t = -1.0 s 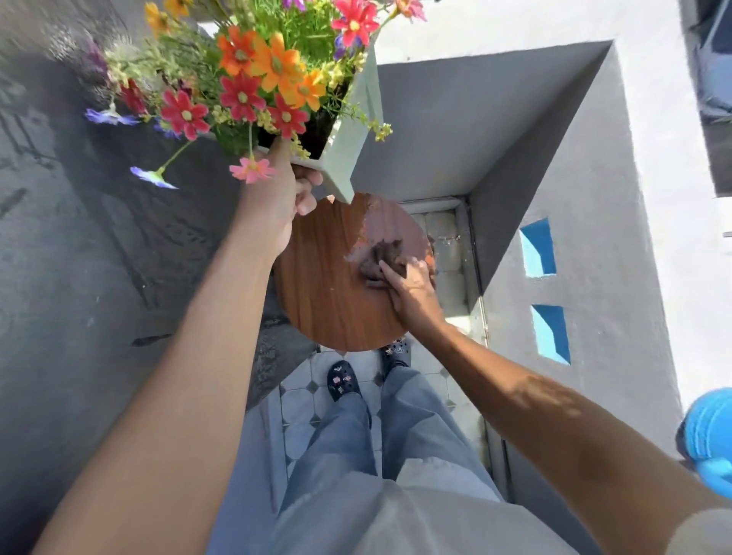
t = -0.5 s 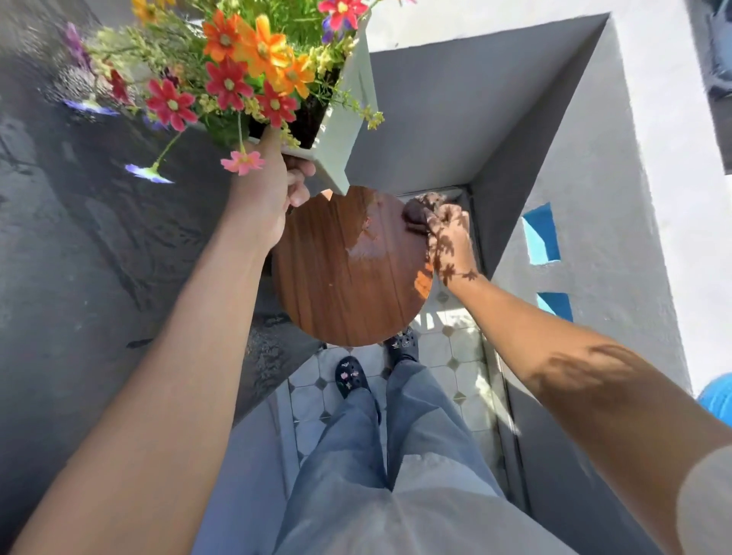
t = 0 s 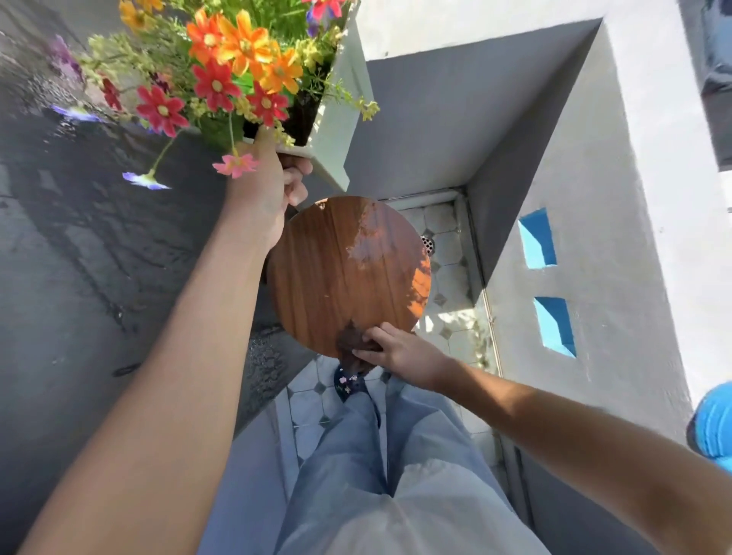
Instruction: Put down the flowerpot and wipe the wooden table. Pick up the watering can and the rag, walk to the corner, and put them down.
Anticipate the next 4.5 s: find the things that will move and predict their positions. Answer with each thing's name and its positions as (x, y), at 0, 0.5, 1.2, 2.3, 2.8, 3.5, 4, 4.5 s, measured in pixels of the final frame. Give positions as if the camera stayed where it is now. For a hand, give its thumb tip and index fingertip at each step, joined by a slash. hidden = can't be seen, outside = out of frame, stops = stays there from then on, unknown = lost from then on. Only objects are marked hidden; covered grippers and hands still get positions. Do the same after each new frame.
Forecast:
white planter with colorful flowers: (257, 78) (241, 83) (231, 102) (320, 290) (354, 308) (358, 301) stops
brown rag: (356, 347) (311, 294) (280, 345) (465, 396) (599, 471) outside outside (628, 387)
blue watering can: (716, 426) (716, 426) (716, 426) (716, 426) (716, 426) outside (648, 350) (464, 302)
left hand: (271, 141)/(298, 152) (261, 149)/(285, 151) (248, 164)/(269, 172) (370, 325)/(376, 342) (416, 351)/(405, 343) outside outside (537, 311)/(527, 342)
right hand: (381, 354)/(358, 344) (328, 305)/(310, 287) (306, 338)/(281, 331) (467, 396)/(470, 375) (616, 501)/(631, 451) outside outside (608, 400)/(627, 382)

